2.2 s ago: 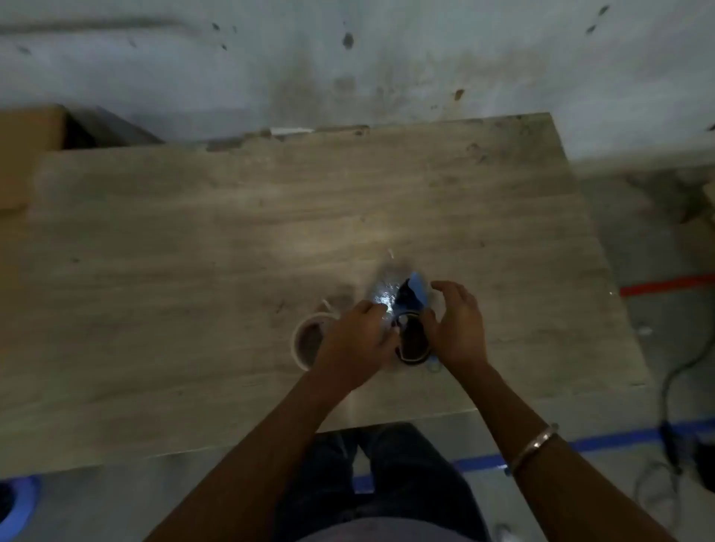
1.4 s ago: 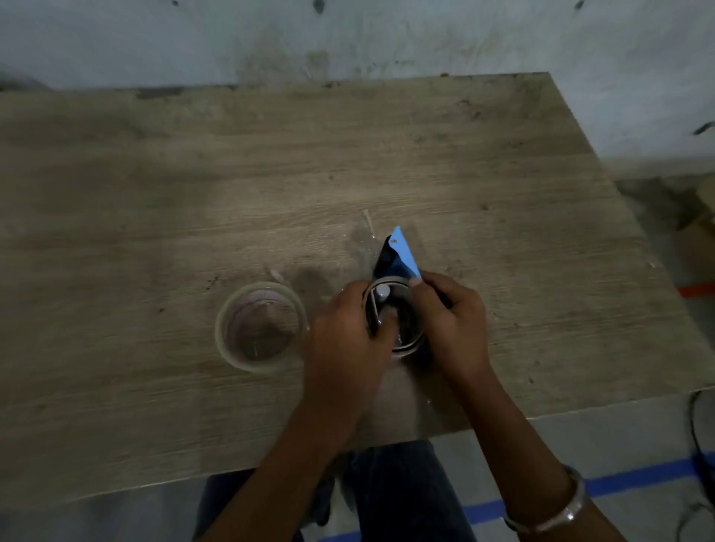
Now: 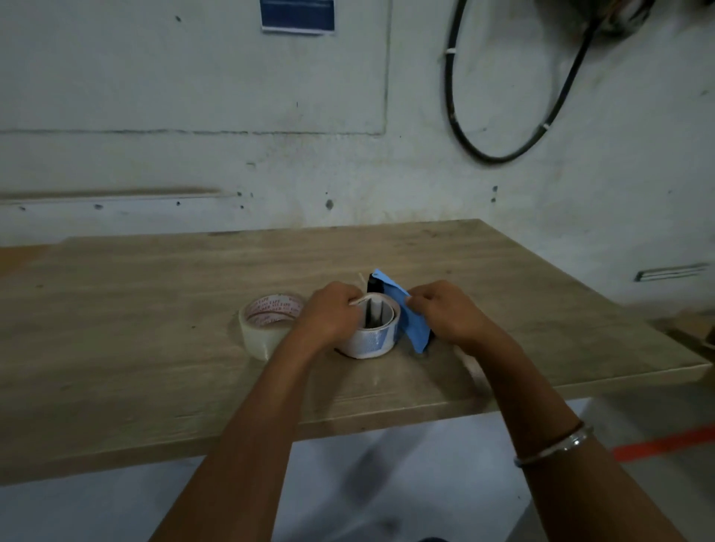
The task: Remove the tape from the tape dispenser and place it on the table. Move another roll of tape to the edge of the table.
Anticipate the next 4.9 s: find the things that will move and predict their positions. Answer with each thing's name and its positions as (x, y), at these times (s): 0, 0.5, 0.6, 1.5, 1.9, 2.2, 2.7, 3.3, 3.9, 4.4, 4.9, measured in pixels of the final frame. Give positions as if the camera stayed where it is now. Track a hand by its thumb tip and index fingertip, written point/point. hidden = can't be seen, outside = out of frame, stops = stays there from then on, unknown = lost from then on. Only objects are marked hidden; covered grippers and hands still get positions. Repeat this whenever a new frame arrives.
used-up white and blue tape roll: (369, 326) (384, 323) (383, 323) (377, 289) (371, 281) (359, 272) (260, 253) (86, 263) outside outside outside
left hand: (352, 308)/(362, 317) (365, 311)/(381, 297) (362, 309)/(381, 292) (396, 296)/(359, 263) (396, 294)/(357, 260) (383, 280)/(336, 248) (283, 264)/(236, 236) (113, 265)/(49, 245) outside outside outside
right hand: (410, 297)/(420, 320) (419, 297)/(406, 287) (418, 297)/(407, 286) (428, 304)/(425, 294) (429, 289)/(435, 274) (433, 282)/(437, 265) (306, 275)/(345, 219) (137, 267)/(187, 200) outside/(30, 223) outside/(12, 245) outside/(56, 217)

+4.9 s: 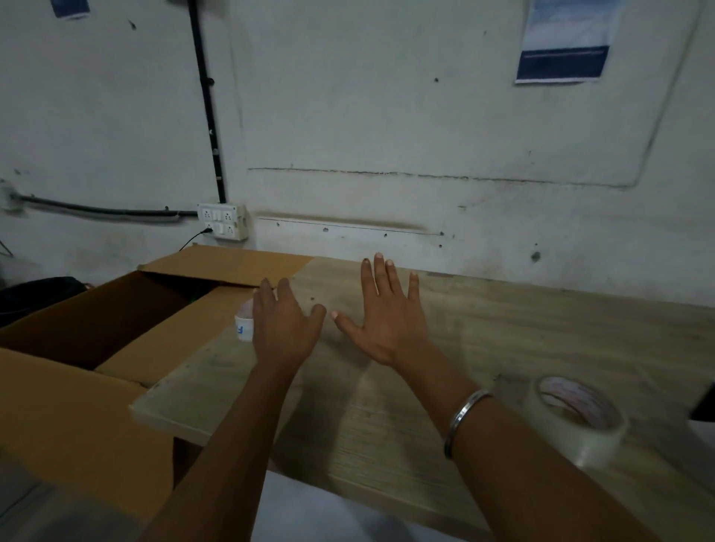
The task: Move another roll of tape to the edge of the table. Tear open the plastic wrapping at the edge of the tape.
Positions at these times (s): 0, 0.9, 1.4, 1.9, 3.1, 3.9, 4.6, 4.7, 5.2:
clear tape roll: (574, 419) (580, 424) (585, 438) (606, 422) (614, 419) (640, 420) (626, 423) (625, 422) (638, 425)
left hand: (322, 305)/(283, 278) (554, 390)/(535, 383) (555, 388)/(564, 405) (538, 396)/(543, 394) (578, 413)/(589, 421) (575, 402)/(588, 411) (587, 409)/(588, 402) (586, 407)/(586, 405) (581, 403)/(586, 403)
right hand: (338, 309)/(373, 258) (622, 397)/(633, 359) (602, 440)/(606, 443) (614, 438)/(599, 415) (627, 417)/(599, 386) (672, 412)/(646, 406) (623, 413)/(621, 406) (627, 416)/(619, 411) (658, 415)/(638, 415)

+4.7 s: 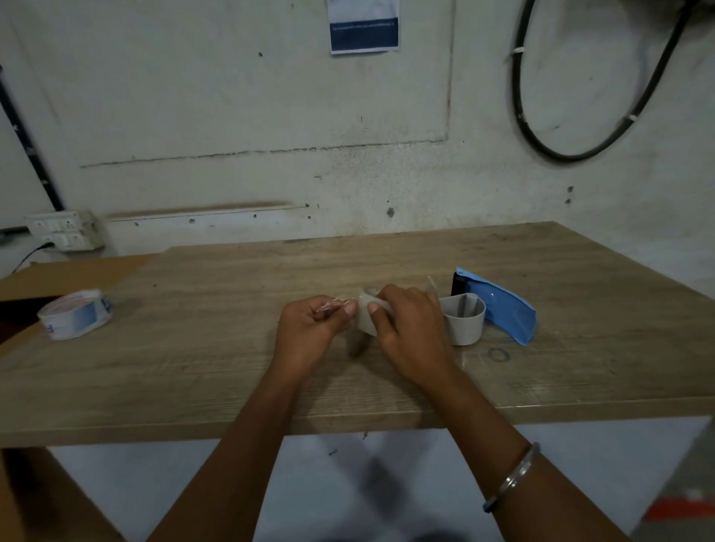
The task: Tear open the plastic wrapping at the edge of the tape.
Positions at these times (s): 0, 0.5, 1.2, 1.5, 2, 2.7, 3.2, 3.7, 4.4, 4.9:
clear tape roll: (379, 311) (383, 309) (378, 307) (373, 303) (374, 306) (370, 310) (366, 311) (410, 284) (452, 294) (452, 320)
left hand: (352, 308)/(353, 306) (345, 305)/(350, 304) (339, 298)/(345, 298) (322, 297)/(330, 295) (330, 289)/(341, 293) (303, 287)/(311, 292) (303, 284)/(329, 293) (346, 268)/(379, 280) (390, 273)/(418, 288) (407, 296)/(421, 304)
right hand: (373, 304)/(375, 304) (388, 297)/(381, 302) (364, 325)/(377, 295) (357, 325)/(373, 292) (351, 330)/(363, 280) (359, 330)/(362, 286) (362, 320)/(367, 307) (408, 296)/(405, 273) (451, 301)/(453, 284) (452, 317)/(452, 296)

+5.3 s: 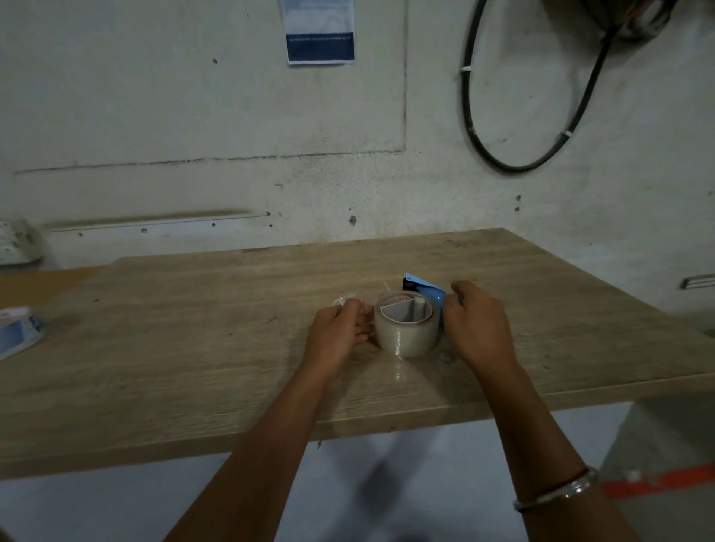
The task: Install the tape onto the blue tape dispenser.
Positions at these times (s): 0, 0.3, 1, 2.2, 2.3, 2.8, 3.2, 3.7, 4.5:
blue tape dispenser: (427, 302) (427, 316) (423, 315) (407, 311) (406, 312) (398, 316) (405, 314) (419, 325) (438, 331)
clear tape roll: (406, 324) (388, 322) (384, 324) (374, 315) (375, 317) (378, 328) (380, 328) (395, 322) (416, 306)
left hand: (357, 304)/(375, 312) (352, 299)/(367, 318) (345, 300)/(355, 326) (366, 300)/(370, 300) (366, 303)/(369, 302) (375, 315)/(375, 317) (377, 310)/(374, 310) (416, 303)/(387, 292) (422, 300)/(408, 297)
right hand: (454, 292)/(455, 280) (462, 306)/(446, 295) (449, 316)/(434, 319) (423, 292)/(415, 310) (424, 293)/(416, 311) (421, 292)/(415, 311) (419, 290)/(412, 312) (420, 302)/(424, 321) (436, 315)/(431, 325)

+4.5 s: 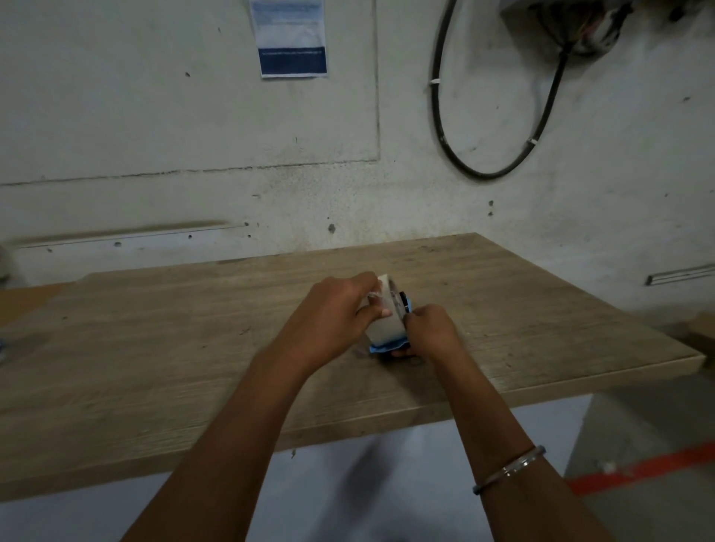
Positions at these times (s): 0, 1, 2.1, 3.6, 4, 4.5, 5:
clear tape roll: (384, 312) (412, 305) (419, 309) (421, 307) (423, 307) stops
left hand: (387, 306)/(374, 303) (375, 294)/(376, 300) (356, 311)/(352, 314) (329, 286)/(338, 292) (290, 272)/(333, 291) (370, 298)/(363, 288) (368, 313)/(371, 318)
right hand: (406, 319)/(402, 329) (411, 279)/(414, 270) (423, 292)/(419, 277) (414, 291)/(414, 278) (414, 289)/(416, 277) (418, 287)/(417, 278) (422, 286)/(408, 277)

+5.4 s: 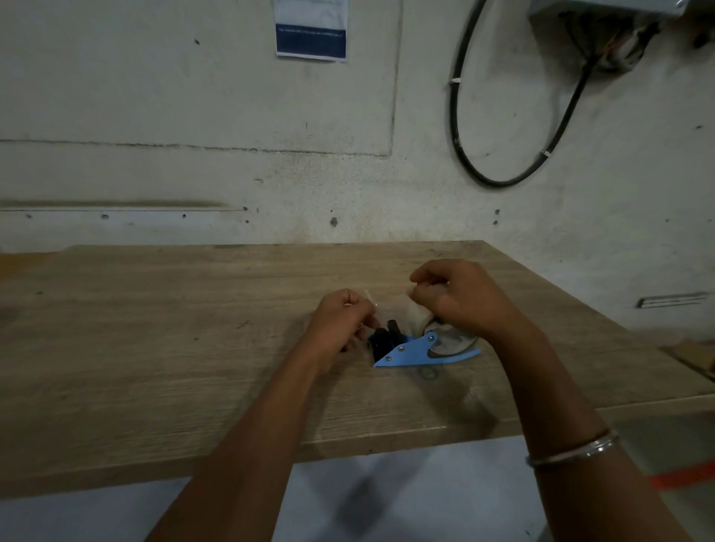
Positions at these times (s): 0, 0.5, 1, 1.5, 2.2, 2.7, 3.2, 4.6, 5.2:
clear tape roll: (440, 323) (438, 331) (442, 326) (439, 334) (437, 338) (440, 341) (442, 341) (451, 334) (461, 329)
left hand: (370, 306)/(370, 312) (370, 314)/(367, 316) (381, 308)/(374, 311) (382, 303)/(373, 311) (383, 307)/(373, 311) (388, 303)/(375, 312) (380, 311)/(372, 313) (379, 317)/(382, 320) (384, 321)/(382, 341)
right hand: (413, 284)/(409, 275) (393, 297)/(402, 302) (385, 298)/(406, 312) (389, 314)/(410, 309) (396, 314)/(411, 306) (396, 314)/(410, 302) (402, 313)/(405, 307) (405, 310)/(403, 305) (409, 313)/(403, 308)

